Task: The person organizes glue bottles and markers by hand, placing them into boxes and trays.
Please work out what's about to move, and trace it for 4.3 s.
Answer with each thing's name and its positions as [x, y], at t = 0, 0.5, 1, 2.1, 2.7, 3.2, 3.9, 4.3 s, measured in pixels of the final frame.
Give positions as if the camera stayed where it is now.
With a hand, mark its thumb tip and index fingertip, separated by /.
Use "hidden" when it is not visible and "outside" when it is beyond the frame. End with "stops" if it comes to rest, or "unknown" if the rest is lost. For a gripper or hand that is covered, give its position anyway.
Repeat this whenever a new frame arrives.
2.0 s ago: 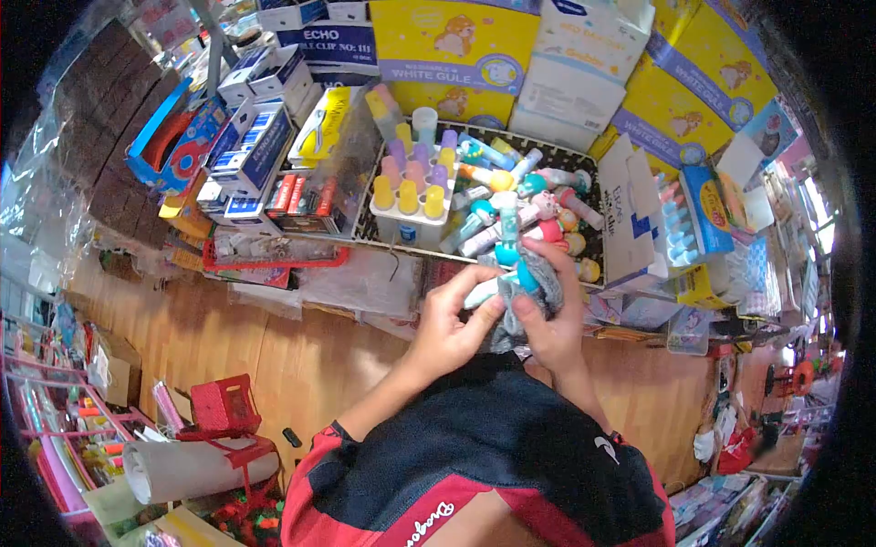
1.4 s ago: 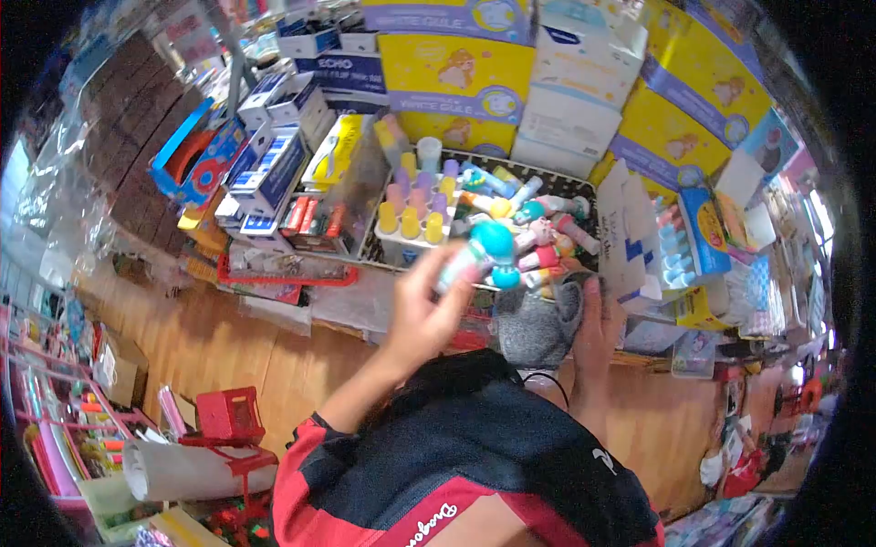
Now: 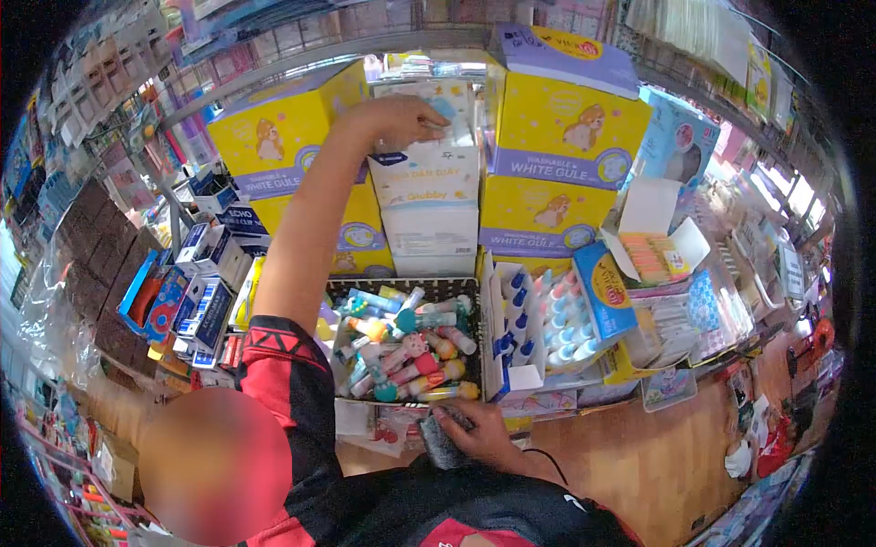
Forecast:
white cardboard glue stick box: [426, 153] [424, 155] [422, 155] [424, 154] [428, 151] [427, 153] [433, 176] [429, 179]
left hand: [441, 139]/[443, 124] [443, 140]/[450, 125] [433, 137]/[432, 121] [428, 131]/[422, 122] [436, 154]/[420, 123] [438, 182]/[430, 141] [437, 194]/[426, 157] [447, 148]/[447, 136]

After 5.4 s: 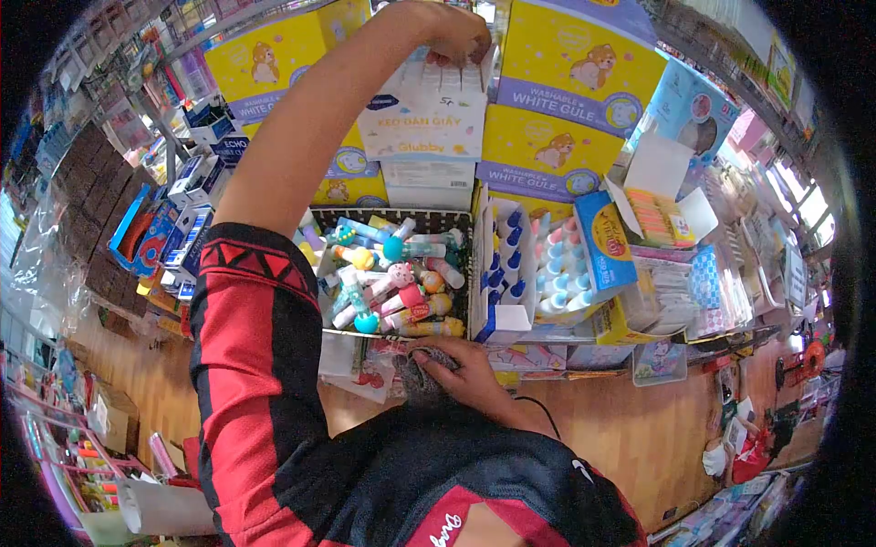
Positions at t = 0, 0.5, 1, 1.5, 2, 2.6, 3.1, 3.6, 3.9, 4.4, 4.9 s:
left hand: [451, 64]/[465, 59] [455, 67]/[475, 58] [453, 61]/[464, 59] [448, 61]/[469, 62] [449, 58]/[464, 54] [452, 64]/[470, 61] [448, 61]/[468, 58] [455, 57]/[469, 48] [480, 28]/[459, 22] [468, 3]/outside [471, 45]/[464, 33]

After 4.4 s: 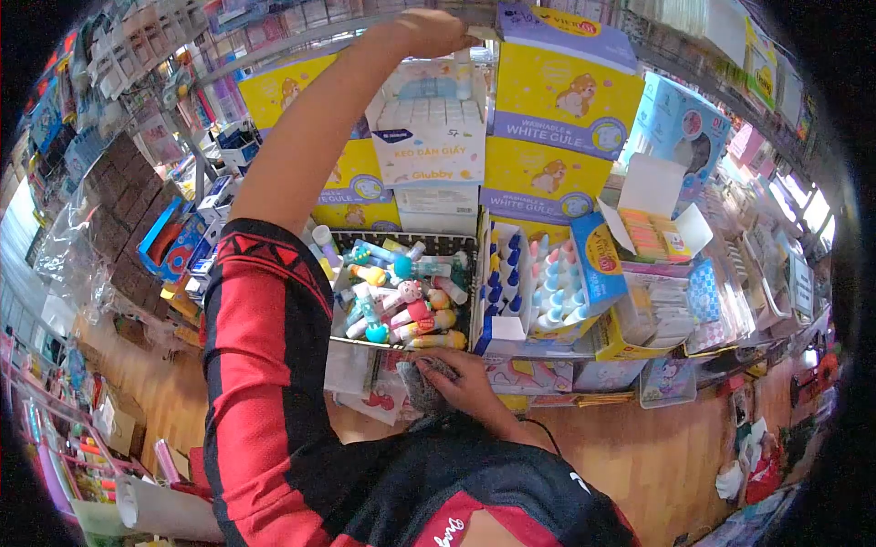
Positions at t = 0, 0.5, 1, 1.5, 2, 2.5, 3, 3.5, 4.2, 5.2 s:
grey cloth: [426, 384] [428, 385] [428, 385] [430, 407] [456, 425] [469, 440] [418, 492] [412, 493] [448, 479] [498, 472]
white cardboard glue stick box: [430, 130] [430, 130] [430, 130] [432, 137] [444, 136] [429, 154] [379, 437] [400, 443] [415, 468] [474, 457]
black tray of white glue sticks: [430, 112] [430, 112] [430, 112] [445, 120] [459, 127] [444, 134] [373, 449] [399, 448] [416, 469] [475, 458]
left hand: [468, 44]/[459, 40] [471, 82]/[466, 71] [456, 121]/[454, 87] [424, 183]/[479, 134] [423, 174]/[491, 132] [398, 210]/[466, 180] [360, 492]/[370, 502] [370, 481]/[365, 482] [395, 481]/[397, 469] [458, 462]/[460, 456]
right hand: [422, 369]/[418, 355] [422, 370]/[419, 354] [423, 371]/[421, 355] [420, 385]/[417, 373] [454, 398]/[449, 385] [470, 405]/[460, 400] [447, 453]/[405, 439] [414, 462]/[393, 461] [435, 461]/[427, 459] [493, 456]/[489, 451]

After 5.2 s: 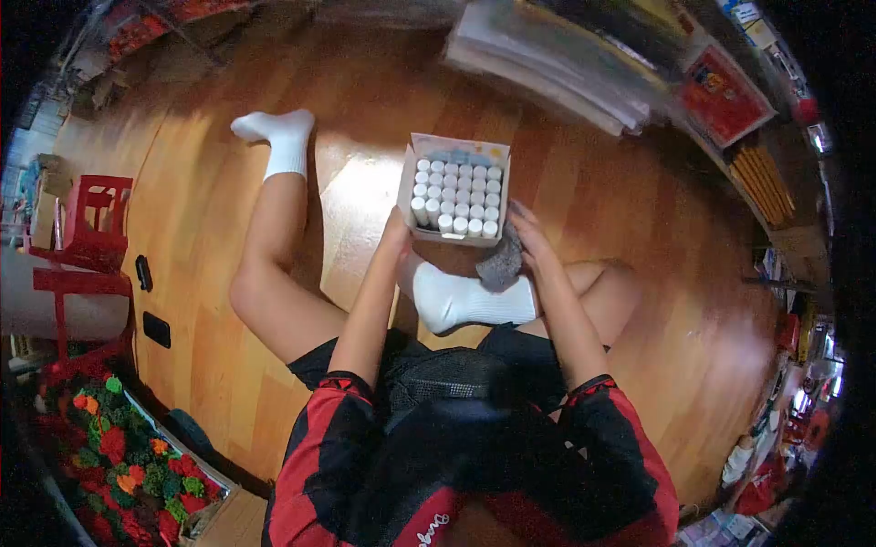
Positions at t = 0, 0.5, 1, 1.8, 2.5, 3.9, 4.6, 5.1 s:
grey cloth: [501, 258] [491, 248] [489, 256] [484, 243] [488, 226] stops
white cardboard glue stick box: [456, 193] [465, 196] [453, 215] [444, 202] stops
black tray of white glue sticks: [456, 197] [460, 198] [451, 214] [447, 205] stops
left hand: [410, 193]/[422, 188] [421, 184]/[418, 175] [407, 191]/[415, 188] [429, 227]/[427, 219] [437, 236]/[425, 234] [428, 228]/[408, 230] [427, 230]/[413, 235] [432, 231]/[416, 235]
right hand: [502, 206]/[494, 198] [503, 199]/[500, 195] [497, 209]/[488, 205] [489, 199]/[487, 196] [471, 205]/[482, 185] stops

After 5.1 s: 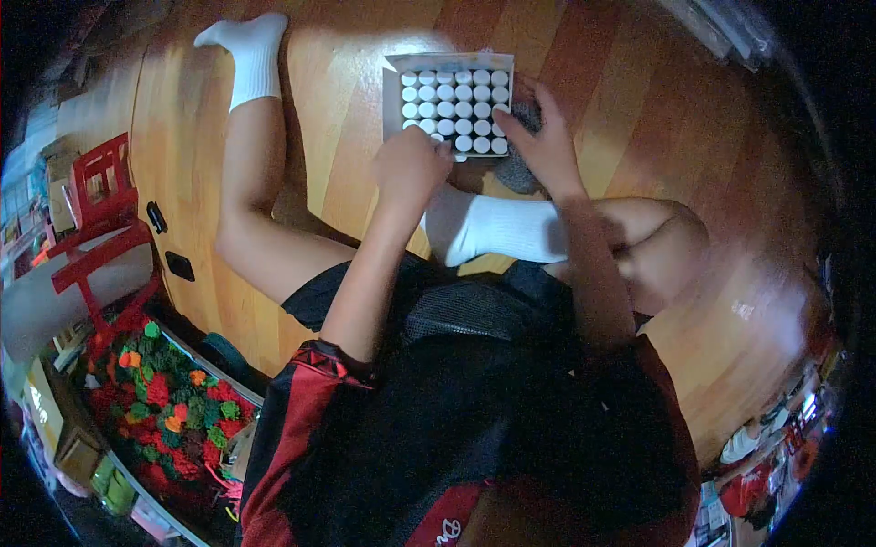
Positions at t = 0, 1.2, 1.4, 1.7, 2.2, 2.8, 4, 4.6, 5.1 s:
grey cloth: [519, 153] [517, 175] [524, 165] [519, 178] [544, 151] [548, 154] [597, 145] [557, 199] [531, 186]
white cardboard glue stick box: [452, 107] [454, 107] [454, 107] [461, 104] [470, 113] [470, 115] [445, 18] [312, 88] [329, 112]
black tray of white glue sticks: [456, 111] [455, 113] [455, 113] [463, 112] hidden hidden [437, 169] [437, 169] [405, 130]
left hand: [443, 147]/[422, 151] [420, 159]/[399, 154] [360, 121]/[388, 123] [386, 79]/[428, 95] [378, 85]/[416, 71] [355, 119]/[402, 95] [320, 12]/outside [305, 127]/[330, 109] [319, 166]/[337, 158]
right hand: [495, 116]/[515, 80] [511, 111]/[522, 98] [527, 98]/[528, 101] [525, 103]/[517, 101] [551, 96]/[525, 107] [577, 112]/[546, 102] [652, 18]/outside [553, 146]/[569, 116] [514, 146]/[534, 97]

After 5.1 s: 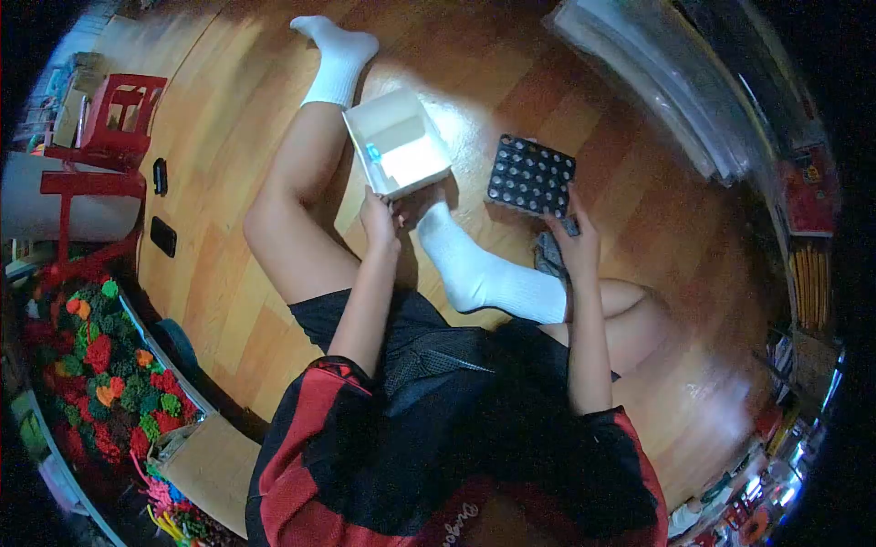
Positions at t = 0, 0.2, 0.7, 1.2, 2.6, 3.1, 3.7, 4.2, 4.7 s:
grey cloth: [550, 253] [548, 255] [550, 248] [548, 248] [561, 266] [567, 276] [563, 274] [563, 275] [563, 267]
black tray of white glue sticks: [531, 176] [531, 175] [545, 180] [556, 185] [559, 206] [569, 213] [569, 216] [565, 216] [566, 208]
left hand: [370, 188]/[387, 187] [350, 179]/[374, 175] [489, 183]/[480, 166] [510, 184]/[497, 159] [498, 197]/[498, 197] [509, 205]/[507, 205] [506, 203]/[504, 206] [490, 206]/[489, 208] [492, 192]/[490, 191]
right hand: [547, 219]/[569, 187] [541, 223]/[564, 188] [550, 219]/[562, 196] [555, 213]/[565, 206] [572, 225]/[569, 228] [577, 235]/[573, 237] [575, 233]/[571, 237] [572, 226]/[567, 228] [577, 222]/[572, 219]

